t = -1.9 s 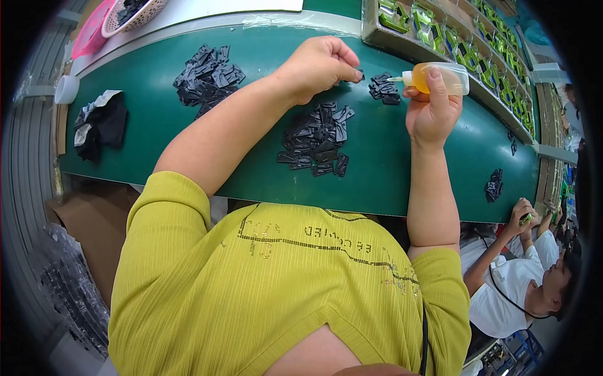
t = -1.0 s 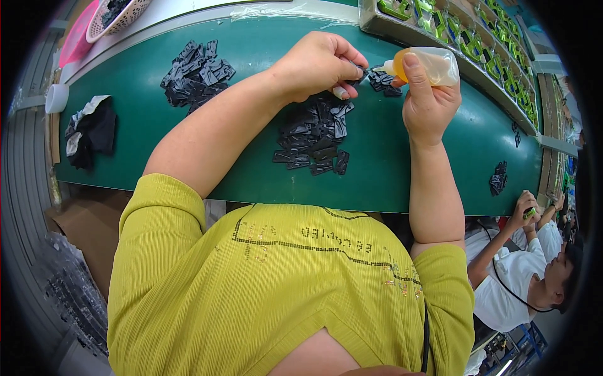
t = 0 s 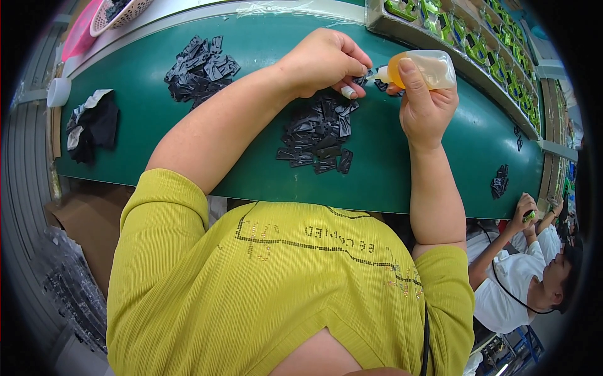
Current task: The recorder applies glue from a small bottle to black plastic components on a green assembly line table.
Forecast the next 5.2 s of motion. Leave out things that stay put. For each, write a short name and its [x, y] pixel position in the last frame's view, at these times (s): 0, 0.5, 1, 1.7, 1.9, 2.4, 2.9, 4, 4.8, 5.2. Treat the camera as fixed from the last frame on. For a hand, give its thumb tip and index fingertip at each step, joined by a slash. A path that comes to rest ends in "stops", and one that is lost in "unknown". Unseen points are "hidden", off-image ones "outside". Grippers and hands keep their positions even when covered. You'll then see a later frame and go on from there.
small glue bottle with amber liquid: [417, 70] [449, 68] [459, 71] [446, 69] [441, 68] [428, 66] [424, 63] [415, 70] [456, 68] [453, 69]
small black plastic part: hidden hidden hidden [332, 38] [357, 65] [364, 72] [364, 72] [359, 79] hidden hidden
left hand: [369, 69]/[368, 66] [368, 70]/[368, 66] [342, 48]/[339, 34] [330, 41]/[325, 33] [360, 62]/[360, 55] [364, 71]/[363, 64] [363, 71]/[362, 64] [364, 70]/[361, 65] [335, 43]/[334, 36] [224, 43]/[213, 36]
right hand: [407, 66]/[408, 56] [448, 61]/[443, 55] [458, 64]/[454, 57] [445, 61]/[440, 55] [439, 62]/[433, 56] [418, 58]/[416, 52] [414, 57]/[413, 51] [402, 67]/[405, 57] [455, 61]/[451, 54] [451, 61]/[447, 55]

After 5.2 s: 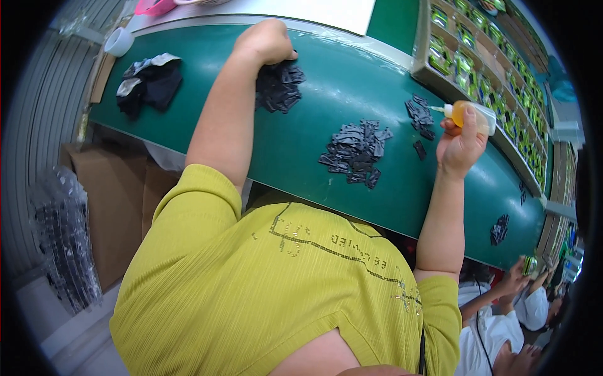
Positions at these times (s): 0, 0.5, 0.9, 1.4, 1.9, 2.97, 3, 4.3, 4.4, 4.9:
small glue bottle with amber liquid: [471, 118] [460, 116] [453, 113] [449, 111] [450, 116] [437, 114] [437, 114] [484, 122] [483, 120] [478, 119]
left hand: [291, 56]/[282, 46] [398, 105]/[401, 100] [398, 111]/[398, 105] [398, 111]/[399, 105] [399, 108]/[398, 104] [398, 111]/[398, 105] [398, 111]/[397, 105] [311, 62]/[302, 52] [280, 51]/[266, 41] [281, 48]/[269, 46]
right hand: [471, 111]/[468, 105] [458, 109]/[455, 104] [447, 107]/[445, 101] [440, 105]/[443, 100] [446, 110]/[445, 104] [426, 109]/[431, 103] [425, 108]/[431, 102] [488, 115]/[482, 110] [486, 112]/[481, 107] [482, 112]/[476, 107]

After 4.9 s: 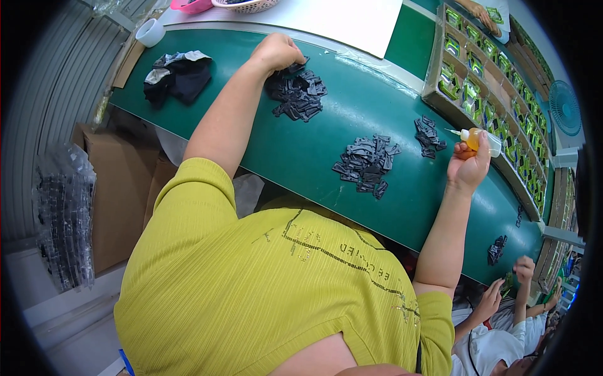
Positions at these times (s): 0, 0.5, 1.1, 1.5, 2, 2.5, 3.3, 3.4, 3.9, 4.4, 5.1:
small glue bottle with amber liquid: [481, 142] [480, 142] [476, 143] [468, 138] [459, 136] [457, 134] [451, 136] [451, 136] [471, 136] [481, 144] [471, 139]
small black plastic part: [304, 61] [312, 58] [410, 128] [410, 129] [412, 132] [412, 133] [409, 135] [409, 135] [409, 133] hidden hidden
left hand: [308, 62]/[297, 59] [312, 62]/[303, 58] [411, 128]/[415, 124] [408, 128]/[411, 123] [410, 132]/[411, 127] [411, 131]/[412, 126] [412, 130]/[412, 126] [412, 131]/[412, 127] [411, 130]/[411, 125] [363, 96]/[356, 81] [334, 74]/[328, 72]
right hand: [485, 136]/[480, 131] [484, 135]/[480, 132] [478, 138]/[474, 135] [468, 132]/[465, 129] [452, 128]/[453, 125] [448, 127]/[452, 124] [444, 131]/[446, 126] [443, 131]/[446, 126] [468, 129]/[467, 126] [481, 138]/[478, 135] [471, 133]/[469, 128]

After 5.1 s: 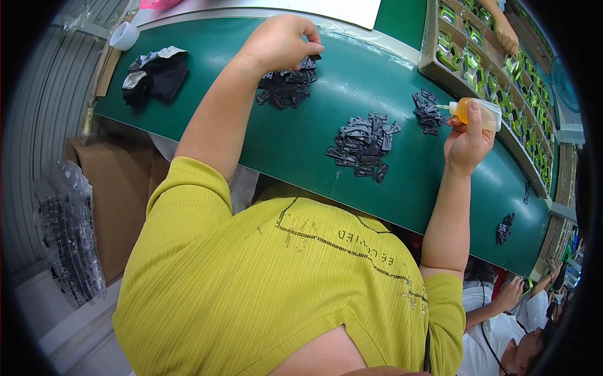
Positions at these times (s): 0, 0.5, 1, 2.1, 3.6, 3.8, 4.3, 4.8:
small glue bottle with amber liquid: [476, 114] [474, 113] [471, 113] [470, 114] [474, 116] [465, 109] [461, 107] [478, 115]
small black plastic part: [315, 57] [406, 96] [407, 100] [409, 95] [415, 106] [422, 112] [427, 120] [420, 106]
left hand: [319, 51]/[312, 49] [411, 94]/[408, 90] [407, 100]/[419, 98] [410, 101]/[415, 92] [412, 105]/[419, 101] [419, 109]/[424, 106] [426, 117]/[427, 110] [422, 102]/[417, 97]
right hand: [475, 107]/[473, 101] [471, 106]/[469, 101] [469, 107]/[465, 101] [469, 109]/[465, 103] [472, 110]/[468, 103] [470, 105]/[461, 98] [466, 103]/[454, 99] [484, 111]/[474, 104]

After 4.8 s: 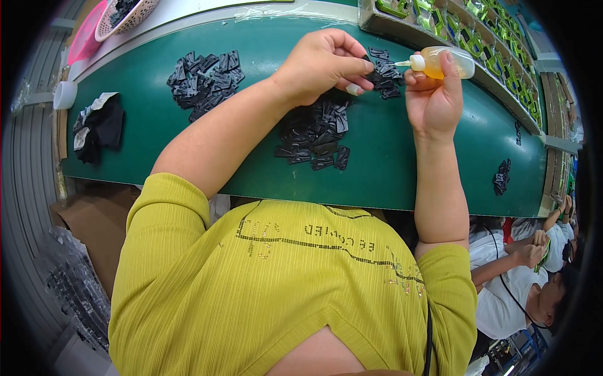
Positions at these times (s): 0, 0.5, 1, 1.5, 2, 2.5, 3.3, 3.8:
small glue bottle with amber liquid: [444, 63] [431, 64] [430, 63] [429, 63] [424, 66] [420, 66] [458, 64] [461, 68]
left hand: [371, 65]/[365, 60] [365, 74]/[366, 64] [366, 75]/[365, 64] [365, 75]/[365, 66] [366, 71]/[363, 63] [367, 71]/[363, 64] [368, 61]/[367, 51] [265, 46]/[245, 37]
right hand: [450, 57]/[437, 51] [423, 59]/[421, 50] [422, 57]/[418, 51] [418, 57]/[416, 51] [420, 60]/[416, 53] [410, 62]/[409, 55] [457, 57]/[453, 51] [461, 61]/[455, 55]

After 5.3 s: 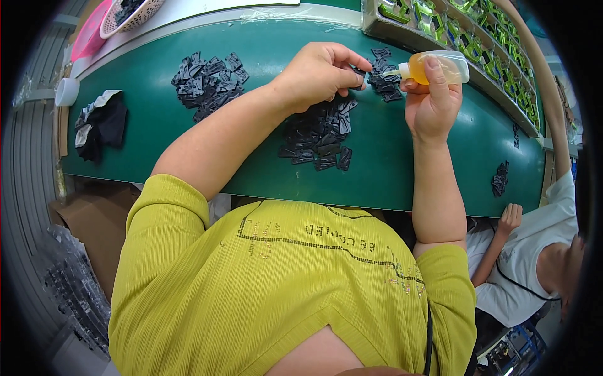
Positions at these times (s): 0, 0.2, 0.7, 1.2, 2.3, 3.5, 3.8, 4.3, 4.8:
small glue bottle with amber liquid: [436, 68] [433, 69] [426, 68] hidden [415, 71] [460, 68] [450, 67] [441, 68] [423, 64]
small black plastic part: [358, 72] [359, 79] [362, 82] [363, 82] [360, 87] hidden hidden hidden hidden
small black plastic part: hidden hidden hidden hidden hidden hidden hidden [359, 67] [359, 79]
left hand: [362, 80]/[364, 68] [362, 80]/[359, 70] [366, 85]/[362, 75] [366, 85]/[363, 77] [362, 78]/[361, 74] [298, 60]/[280, 54] [248, 55]/[230, 54] [355, 68]/[352, 59] [358, 79]/[358, 71]
right hand: [432, 62]/[428, 56] [429, 63]/[424, 56] [418, 62]/[414, 55] unknown

